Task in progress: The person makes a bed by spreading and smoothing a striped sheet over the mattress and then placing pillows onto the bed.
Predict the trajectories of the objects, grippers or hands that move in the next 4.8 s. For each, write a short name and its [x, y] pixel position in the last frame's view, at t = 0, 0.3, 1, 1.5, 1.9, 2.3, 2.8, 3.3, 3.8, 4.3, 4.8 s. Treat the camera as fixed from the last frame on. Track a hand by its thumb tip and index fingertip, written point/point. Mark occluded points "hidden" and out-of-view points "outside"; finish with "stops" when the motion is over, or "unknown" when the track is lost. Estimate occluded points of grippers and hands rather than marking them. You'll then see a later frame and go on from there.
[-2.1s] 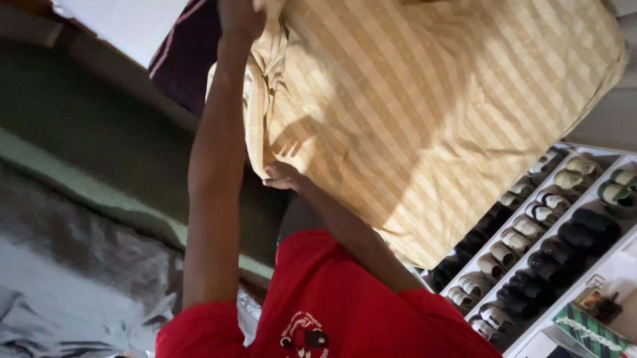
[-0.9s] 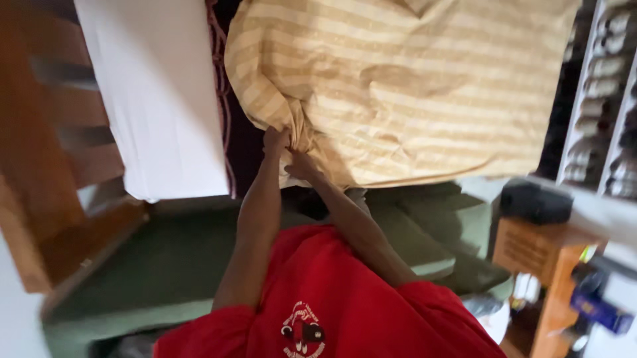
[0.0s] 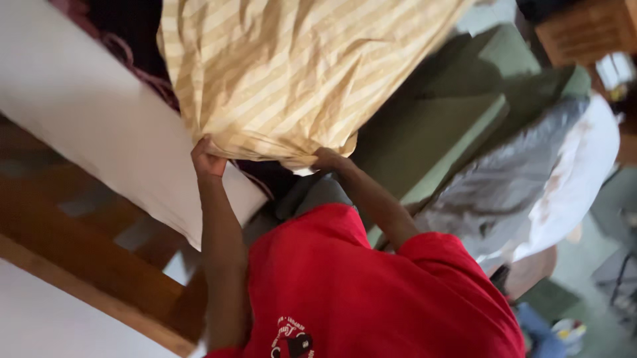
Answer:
beige striped sheet: [294, 65] [289, 105] [286, 108] [295, 75] [296, 42] [271, 41] [253, 68] [247, 90] [207, 107] [228, 126] [223, 127]
left hand: [207, 137]/[209, 121] [204, 186]/[209, 172] [224, 172]/[223, 173] [229, 151]/[241, 159] [189, 24]/[213, 27] [52, 8]/outside [87, 113]/[88, 119] [75, 64]/[78, 69] [87, 104]/[79, 103] [183, 161]/[145, 172] [162, 178]/[158, 186]
right hand: [310, 170]/[306, 163] [331, 195]/[330, 187] [283, 172]/[283, 170] [241, 120]/[243, 115] [240, 120]/[243, 132] [209, 138]/[212, 129] [204, 164]/[192, 160] [216, 180]/[208, 176] [218, 204]/[206, 194] [296, 176]/[292, 186] [293, 196]/[293, 203]

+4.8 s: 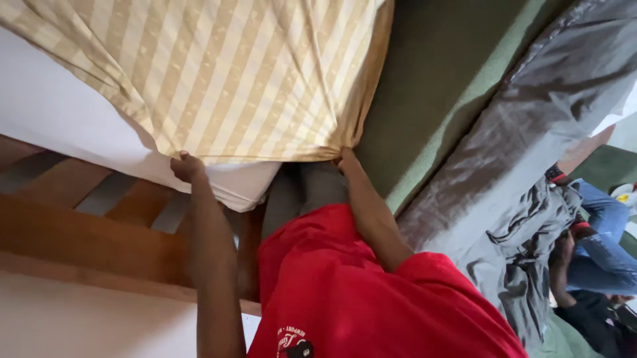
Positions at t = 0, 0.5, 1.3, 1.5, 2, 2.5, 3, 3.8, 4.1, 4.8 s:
beige striped sheet: [224, 65] [209, 41] outside outside outside outside outside outside outside outside
left hand: [181, 145]/[180, 154] [138, 151]/[151, 155] [392, 9]/outside outside outside outside outside outside outside outside
right hand: [331, 127]/[331, 135] [344, 106]/[352, 105] outside outside outside outside outside outside outside outside

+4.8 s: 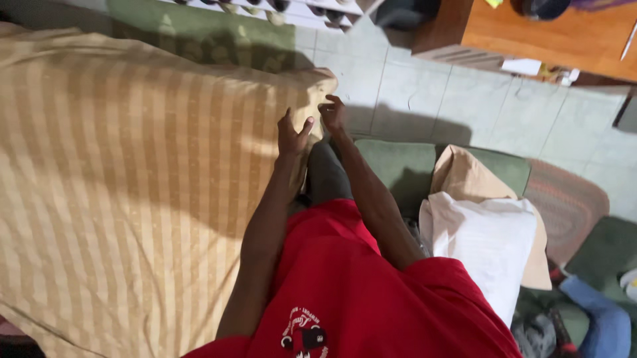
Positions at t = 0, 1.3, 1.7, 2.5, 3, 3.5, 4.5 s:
beige striped sheet: [134, 194] [161, 213] [161, 213] outside outside outside outside
left hand: [314, 117]/[288, 102] [177, 14]/[175, 30] [83, 39]/[94, 57] outside outside outside outside
right hand: [316, 100]/[326, 88] outside/[143, 10] [49, 37]/[55, 44] outside outside outside outside

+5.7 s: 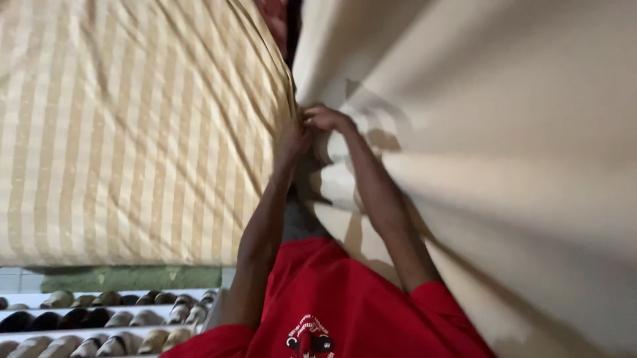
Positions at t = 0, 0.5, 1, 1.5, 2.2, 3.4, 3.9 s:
beige striped sheet: [134, 134] [89, 67] [97, 7] outside outside outside outside
left hand: [313, 123]/[307, 104] [276, 27]/[251, 0] outside outside outside outside outside
right hand: [300, 115]/[300, 107] [254, 14]/[250, 12] outside outside outside outside outside

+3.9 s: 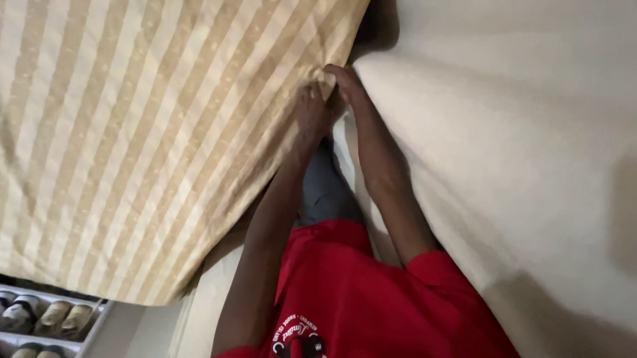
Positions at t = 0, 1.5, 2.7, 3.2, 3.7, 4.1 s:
beige striped sheet: [149, 129] [118, 174] [153, 153] [134, 146] [83, 141] [87, 45]
left hand: [331, 106]/[316, 80] [296, 91]/[302, 104] [327, 102]/[321, 84] [316, 115]/[316, 100] [270, 91]/[270, 74] outside
right hand: [321, 61]/[323, 59] outside unknown

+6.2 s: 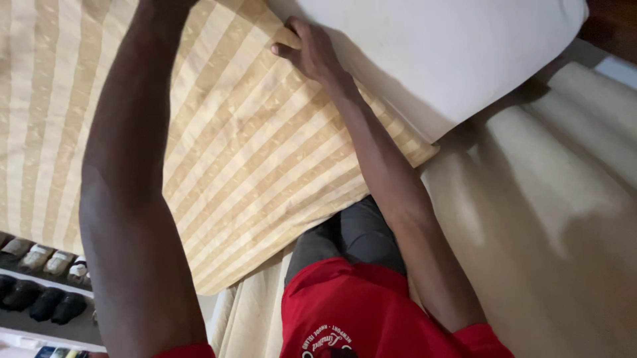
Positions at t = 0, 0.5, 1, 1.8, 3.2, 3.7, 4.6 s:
beige striped sheet: [209, 139] [221, 140] [214, 164] [74, 192] stops
right hand: [270, 51]/[285, 30] [347, 95]/[355, 83] [419, 162]/[420, 141] [237, 230]/[228, 211] [107, 354]/[100, 335] outside/[74, 342] [8, 313]/[13, 296]

